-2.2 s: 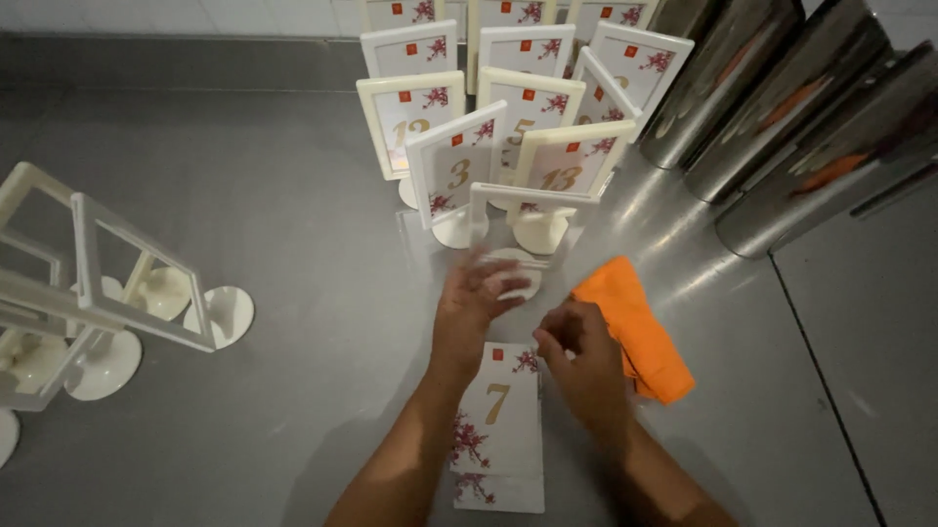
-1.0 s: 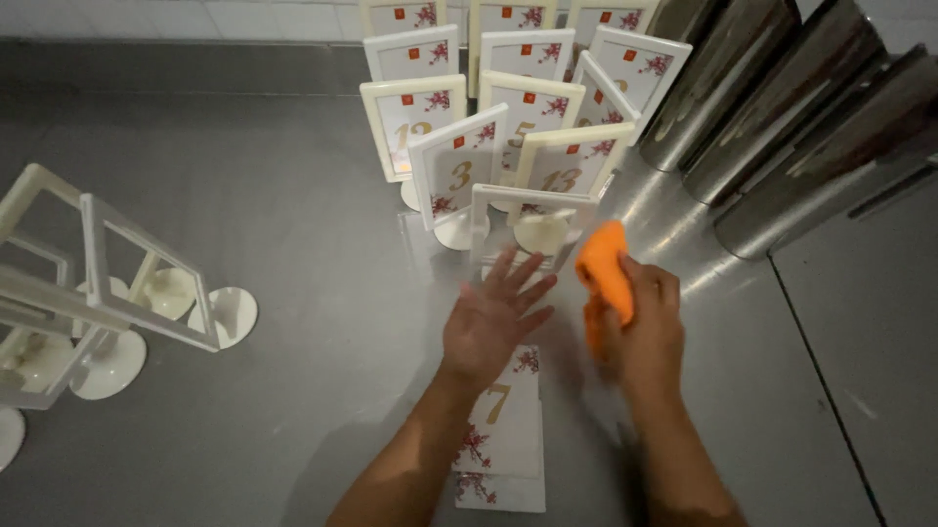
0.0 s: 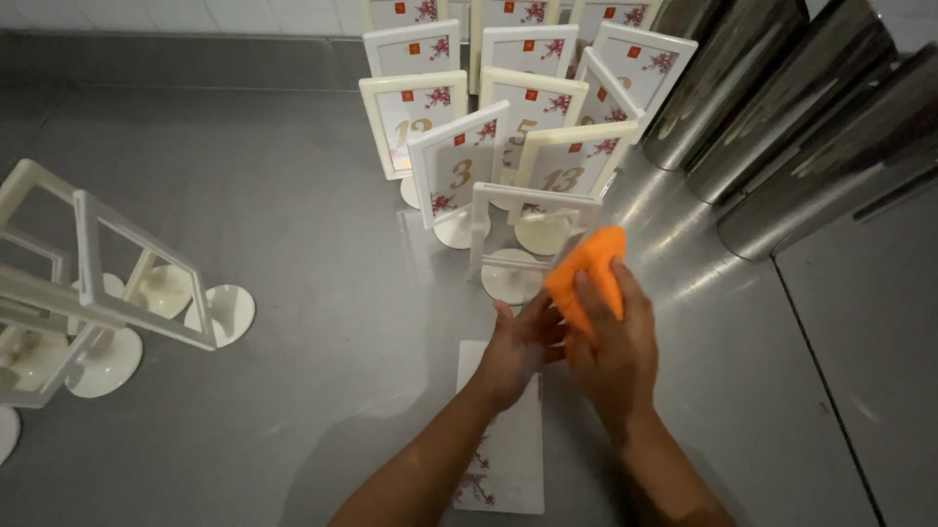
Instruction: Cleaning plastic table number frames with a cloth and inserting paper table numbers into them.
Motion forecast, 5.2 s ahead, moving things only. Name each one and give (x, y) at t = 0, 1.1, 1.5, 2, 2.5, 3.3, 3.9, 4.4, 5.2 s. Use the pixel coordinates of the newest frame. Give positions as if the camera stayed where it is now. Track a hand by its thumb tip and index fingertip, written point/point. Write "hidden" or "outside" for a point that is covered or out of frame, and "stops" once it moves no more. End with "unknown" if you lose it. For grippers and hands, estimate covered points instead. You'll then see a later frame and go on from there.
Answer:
orange cloth: (586, 275) (491, 340) (500, 328) (491, 337) (489, 350) (555, 296) (495, 339) (486, 355) (520, 316)
clear plastic sheet: (554, 300) (514, 311) (502, 305) (485, 299) (498, 303) (532, 306) (513, 310) (490, 300) (514, 311)
left hand: (495, 300)/(565, 285) (458, 274)/(529, 251) (447, 273)/(513, 247) (422, 267)/(490, 234) (431, 272)/(504, 240) (476, 286)/(563, 277) (448, 274)/(524, 251) (429, 267)/(502, 239) (464, 277)/(539, 260)
right hand: (580, 326)/(580, 277) (512, 380)/(491, 345) (513, 373)/(495, 335) (509, 376)/(488, 344) (511, 385)/(488, 358) (548, 340)/(550, 296) (508, 375)/(494, 340) (511, 384)/(486, 354) (523, 357)/(517, 321)

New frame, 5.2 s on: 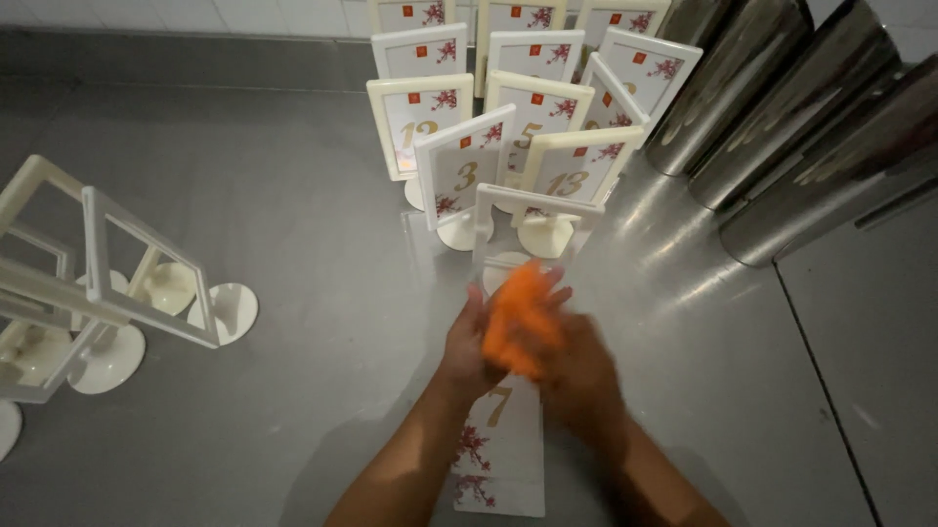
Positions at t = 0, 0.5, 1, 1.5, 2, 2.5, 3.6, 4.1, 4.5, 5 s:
orange cloth: (522, 319) (632, 285) (599, 334) (611, 329) stops
clear plastic sheet: (516, 315) (498, 306) (529, 307) (564, 310) (574, 314) (594, 301) (643, 306) (616, 308) (587, 304) (561, 305)
empty white plastic frame stand: (532, 227) (532, 227) (532, 227) (532, 227) (529, 241) (476, 228) (508, 302) (508, 303) (515, 302) (526, 299)
left hand: (467, 280)/(541, 264) (485, 298)/(526, 259) (510, 309)/(538, 296) (515, 304)/(520, 305) (486, 275)/(482, 254) (412, 251)/(414, 230) (440, 290)/(451, 270) (439, 289)/(452, 270) (446, 291)/(459, 271) (455, 291)/(466, 275)
right hand: (524, 361)/(519, 325) (630, 310)/(634, 266) (619, 297)/(619, 267) (610, 310)/(613, 295) (609, 309)/(607, 301) (642, 291)/(646, 284) (705, 304)/(712, 297) (689, 310)/(697, 302) (653, 313)/(659, 301) (622, 312)/(644, 295)

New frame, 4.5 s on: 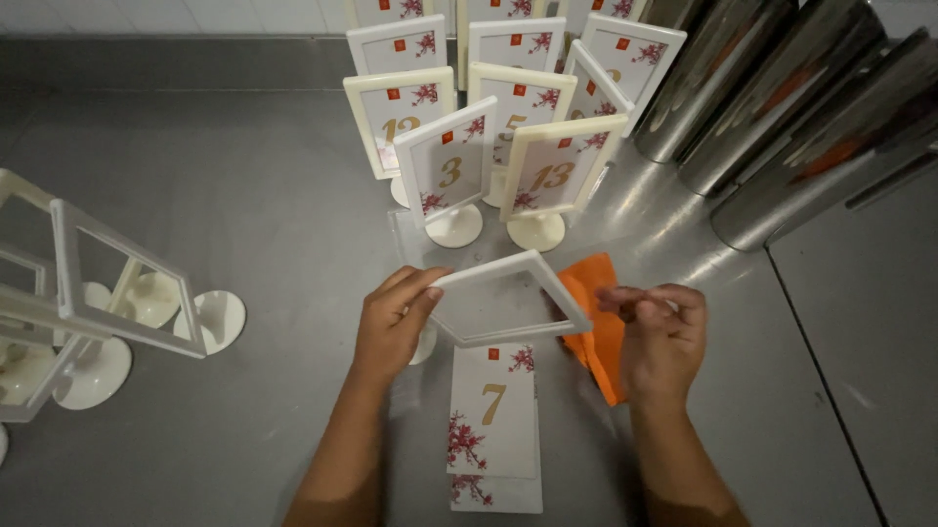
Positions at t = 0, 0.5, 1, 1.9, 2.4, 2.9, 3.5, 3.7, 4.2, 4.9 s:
clear plastic sheet: (579, 297) (554, 298) (543, 295) hidden hidden hidden hidden hidden hidden hidden
empty white plastic frame stand: (506, 299) (516, 295) (524, 294) (527, 266) (523, 265) (501, 216) (516, 204) stops
paper number 7 card: (492, 408) (492, 408) (492, 408) (492, 408) (492, 408) (492, 408) (492, 408) (492, 408) (497, 402) (511, 368)
cream frame stand with number 13: (555, 171) (555, 171) (555, 171) (555, 171) (555, 171) (564, 166) (576, 167) stops
left hand: (436, 289)/(448, 269) (446, 289)/(456, 273) (455, 291)/(463, 277) (486, 278)/(488, 267) (483, 291)/(473, 270) (455, 270)/(447, 242) (478, 279)/(461, 236) (484, 283)/(469, 239) (485, 387)/(478, 335) (501, 322)/(496, 310)
right hand: (645, 303)/(651, 291) (615, 303)/(637, 285) (621, 300)/(639, 276) (541, 279)/(536, 280) (542, 298)/(555, 270) (537, 278)/(551, 228) (535, 264)/(558, 218) (540, 266)/(565, 212) (519, 388)/(516, 333) (543, 326)/(539, 316)

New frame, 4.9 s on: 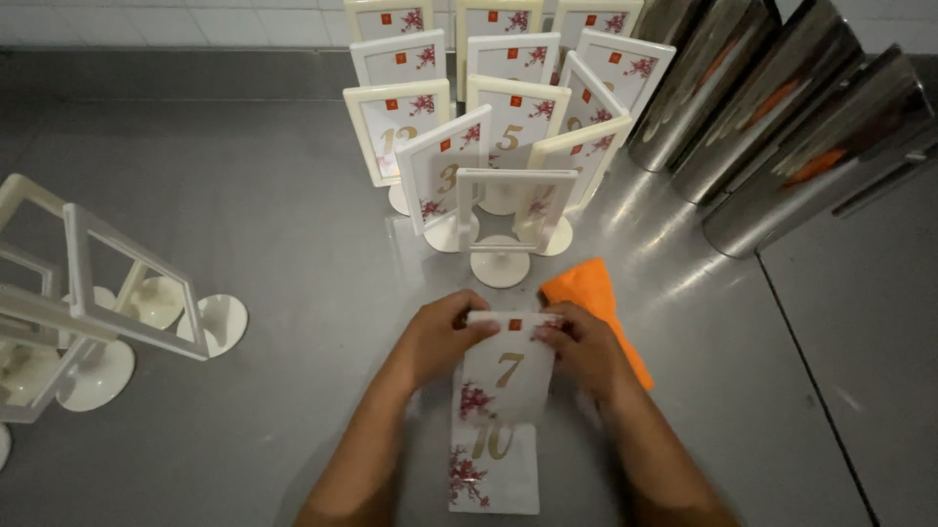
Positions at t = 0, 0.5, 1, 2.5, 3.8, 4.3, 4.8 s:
orange cloth: (598, 310) (587, 327) (593, 298) (541, 284) (486, 345) (515, 303) (546, 285)
paper number 7 card: (507, 369) (513, 332) (497, 317) (519, 328) (470, 290) (505, 317) (520, 324)
left hand: (498, 325)/(493, 314) (472, 291)/(528, 298) (448, 286)/(513, 279) (477, 300)/(533, 298) (420, 284)/(473, 261) (463, 298)/(522, 291) (478, 301)/(535, 297)
right hand: (540, 330)/(536, 320) (587, 298)/(596, 272) (604, 294)/(616, 259) (559, 332)/(547, 285) (520, 383)/(492, 356) (541, 345)/(522, 315) (563, 333)/(553, 285)

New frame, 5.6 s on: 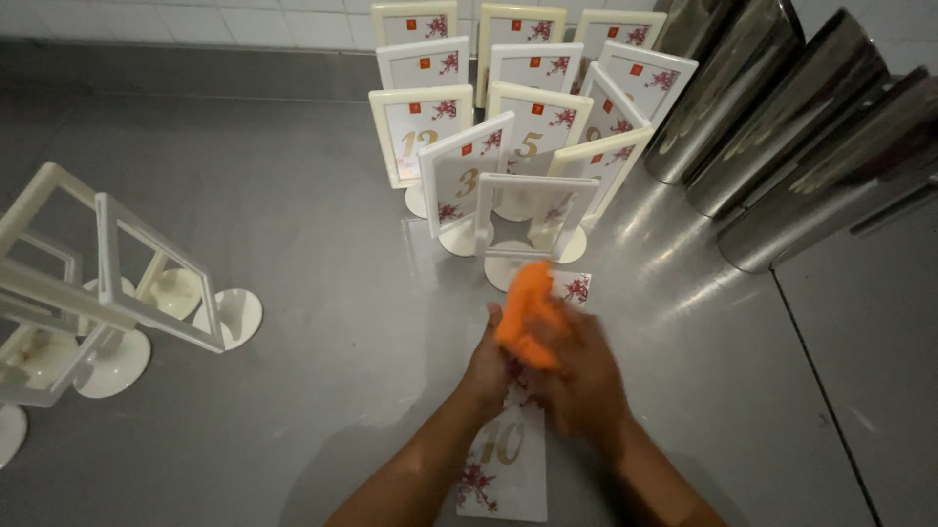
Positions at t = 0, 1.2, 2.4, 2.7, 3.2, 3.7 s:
orange cloth: (529, 313) (515, 322) (521, 319) (504, 337) (509, 328) (508, 329)
paper number 7 card: (545, 334) (511, 314) (508, 311) (527, 320) (539, 322) (538, 325)
left hand: (490, 305)/(541, 304) (463, 292)/(530, 282) (466, 298)/(522, 301) (473, 304)/(530, 302) (486, 305)/(537, 305) (490, 311)/(537, 319)
right hand: (543, 367)/(533, 321) (536, 365)/(516, 327) (538, 366)/(521, 335) (521, 380)/(507, 334) (524, 375)/(508, 332) (521, 375)/(517, 328)

